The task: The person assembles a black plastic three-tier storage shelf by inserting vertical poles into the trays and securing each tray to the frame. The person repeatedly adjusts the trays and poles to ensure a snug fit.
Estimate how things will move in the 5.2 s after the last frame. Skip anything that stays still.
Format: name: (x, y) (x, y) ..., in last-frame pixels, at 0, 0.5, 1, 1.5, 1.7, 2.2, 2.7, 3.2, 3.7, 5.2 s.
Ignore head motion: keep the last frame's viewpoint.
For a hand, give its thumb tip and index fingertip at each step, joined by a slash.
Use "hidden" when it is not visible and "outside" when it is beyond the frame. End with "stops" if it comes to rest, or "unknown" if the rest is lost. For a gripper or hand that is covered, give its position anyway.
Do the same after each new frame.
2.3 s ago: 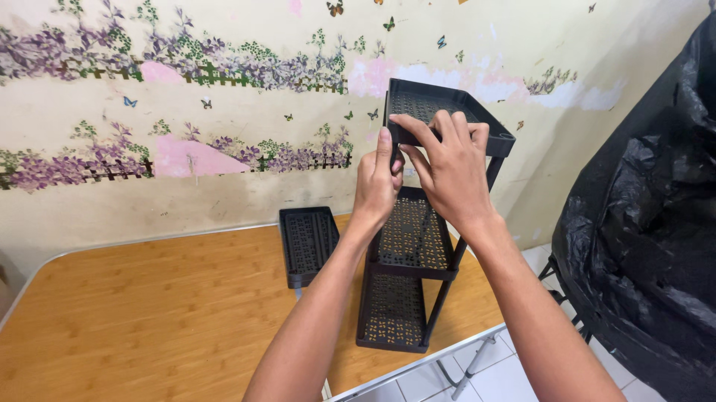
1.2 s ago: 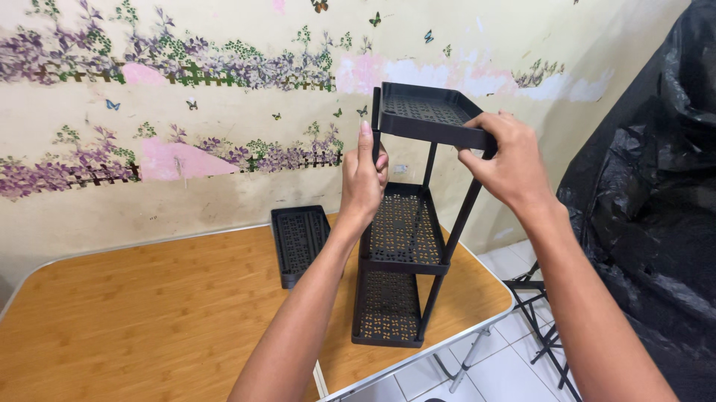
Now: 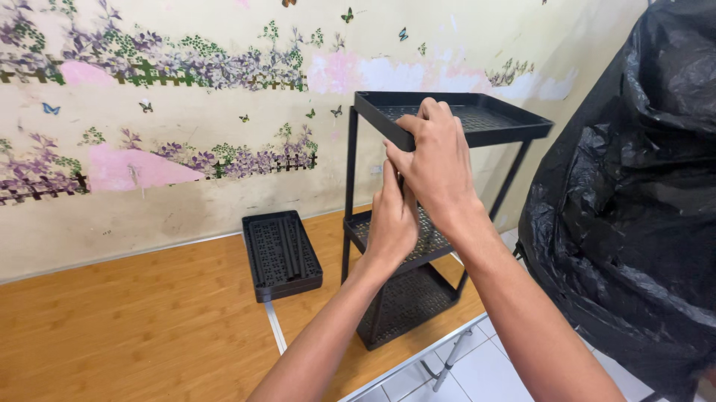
black perforated plastic tray: (453, 119) (491, 130) (479, 126) (479, 129) (481, 128) (480, 127) (468, 125) (467, 124) (466, 124) (449, 127)
black plastic tiered shelf frame: (412, 237) (445, 241) (441, 232) (432, 232) (433, 233) (436, 233) (435, 232) (426, 235) (424, 237) (415, 237)
black plastic pole: (509, 181) (562, 207) (550, 202) (541, 205) (545, 206) (553, 207) (545, 206) (539, 201) (534, 203) (506, 204)
left hand: (410, 178)/(400, 151) (406, 152)/(404, 158) (393, 140)/(389, 149) (391, 142)/(390, 151) (393, 140)/(393, 153) (386, 141)/(394, 165) (375, 131)/(383, 149) (374, 135)/(382, 154) (373, 134)/(376, 168) (370, 143)/(374, 176)
right hand: (387, 145)/(401, 124) (423, 136)/(430, 124) (405, 143)/(414, 120) (399, 144)/(417, 123) (402, 145)/(420, 124) (400, 143)/(416, 122) (386, 133)/(378, 105) (384, 143)/(372, 111) stops

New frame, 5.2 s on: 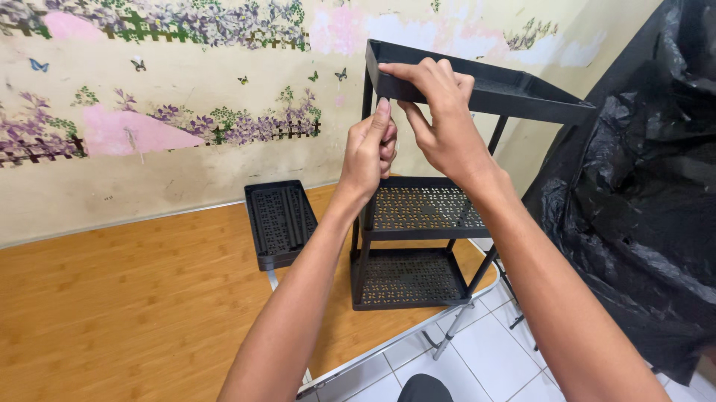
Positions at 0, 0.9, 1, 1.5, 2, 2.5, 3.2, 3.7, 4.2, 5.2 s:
black perforated plastic tray: (472, 85) (471, 82) (473, 81) (473, 2) (393, 71) (326, 104) (324, 176) (306, 187) (266, 225) (277, 219)
black plastic tiered shelf frame: (427, 210) (432, 209) (432, 209) (433, 204) (421, 214) (421, 214) (453, 193) (453, 201) stops
stack of black plastic trays: (282, 223) (282, 223) (282, 223) (282, 223) (282, 223) (282, 223) (282, 223) (282, 223) (270, 224) (257, 225)
black plastic pole: (541, 173) (545, 170) (546, 169) (551, 154) (543, 168) (543, 168) (554, 147) (548, 151) hidden hidden
left hand: (379, 104)/(382, 143) (395, 107)/(399, 125) (395, 107)/(399, 124) (390, 115)/(398, 131) (262, 93)/(285, 96) (290, 200)/(285, 190) (305, 235)/(301, 234) (295, 241)/(286, 241) (252, 272)/(235, 272) (259, 256)/(246, 250)
right hand: (399, 104)/(383, 70) (403, 104)/(395, 68) (403, 105)/(395, 68) (415, 27)/outside (381, 161)/(371, 163) (368, 212)/(417, 156) (395, 229)/(410, 214) (370, 247)/(369, 237) (308, 258)/(312, 240) (320, 245)/(319, 229)

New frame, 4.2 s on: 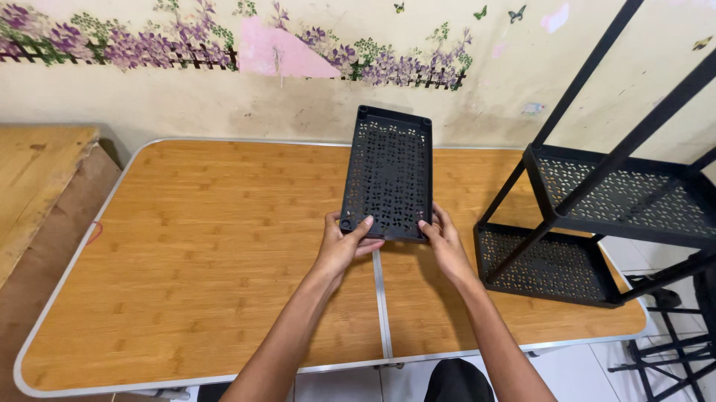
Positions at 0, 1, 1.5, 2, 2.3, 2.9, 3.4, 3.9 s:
black perforated plastic tray: (389, 173) (389, 162) (375, 170) (335, 188) (309, 199) (294, 207) (309, 197) (308, 198)
stack of black plastic trays: (445, 179) (379, 163) (364, 174) (323, 198) (306, 213) (292, 220) (298, 211) (299, 212)
left hand: (368, 219)/(348, 213) (371, 202)/(358, 192) (363, 207)/(343, 190) (326, 228)/(305, 206) (297, 234)/(279, 216) (283, 238)/(275, 224) (296, 229)/(289, 217) (295, 228)/(286, 217)
right hand: (424, 219)/(430, 201) (433, 208)/(435, 191) (422, 212)/(423, 195) (380, 221)/(390, 201) (356, 230)/(371, 209) (351, 231)/(360, 210) (366, 227)/(373, 207) (361, 223)/(371, 198)

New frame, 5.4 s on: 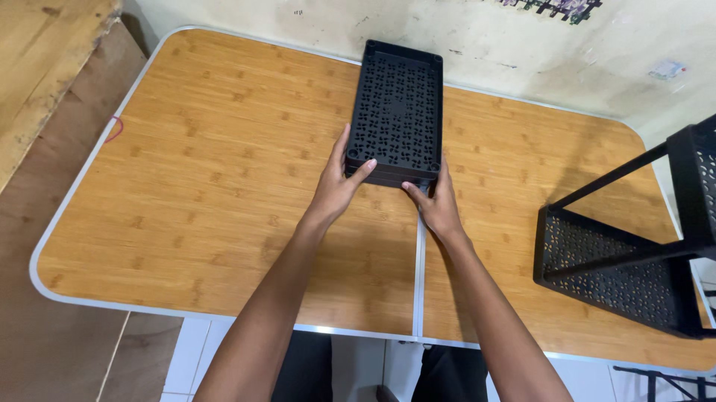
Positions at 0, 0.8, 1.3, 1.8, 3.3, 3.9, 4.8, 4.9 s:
black perforated plastic tray: (397, 108) (414, 104) (396, 96) stops
black plastic tiered shelf frame: (688, 212) (688, 212) (688, 212) (688, 212) (681, 195) (613, 173) (625, 178) (625, 178)
stack of black plastic trays: (396, 123) (411, 118) (388, 121) stops
left hand: (375, 161)/(348, 121) (384, 170)/(355, 131) (398, 183)/(393, 159) (488, 207)/(503, 192) (607, 111)/(594, 62) (682, 188)/(668, 140) (659, 205)/(641, 169) (661, 205)/(642, 170)
right hand: (403, 184)/(435, 145) (420, 182)/(455, 156) (472, 215)/(489, 192) (574, 244)/(597, 218) (639, 188)/(627, 184) outside outside outside

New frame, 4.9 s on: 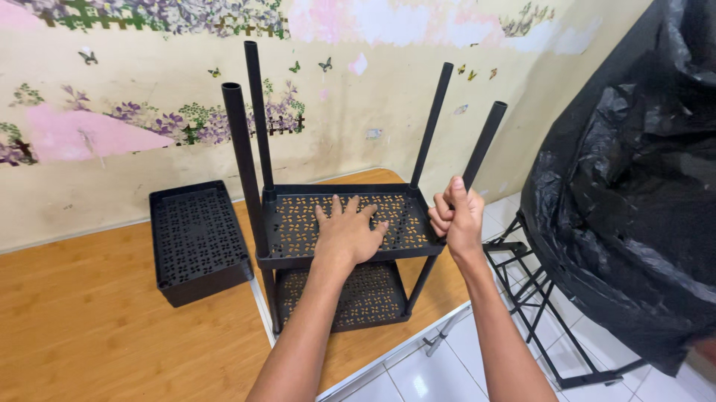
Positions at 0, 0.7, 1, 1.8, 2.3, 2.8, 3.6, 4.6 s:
right hand: (460, 177)/(455, 206) (463, 150)/(461, 168) (461, 132)/(462, 175) (465, 151)/(455, 174) (458, 162)/(467, 201) (467, 152)/(458, 160) (462, 168)/(453, 181) (455, 182)/(449, 198)

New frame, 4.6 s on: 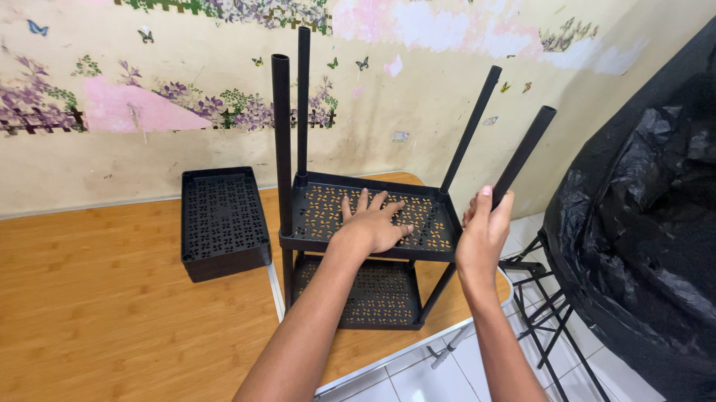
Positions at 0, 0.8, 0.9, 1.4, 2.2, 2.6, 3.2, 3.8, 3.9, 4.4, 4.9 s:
right hand: (488, 186)/(479, 202) (472, 195)/(477, 204) (474, 194)/(478, 201) (485, 185)/(496, 221) (475, 198)/(487, 236) (486, 194)/(480, 208) (492, 185)/(497, 225) (486, 196)/(471, 232) (482, 194)/(474, 235) (495, 190)/(487, 205) (493, 166)/(491, 210)

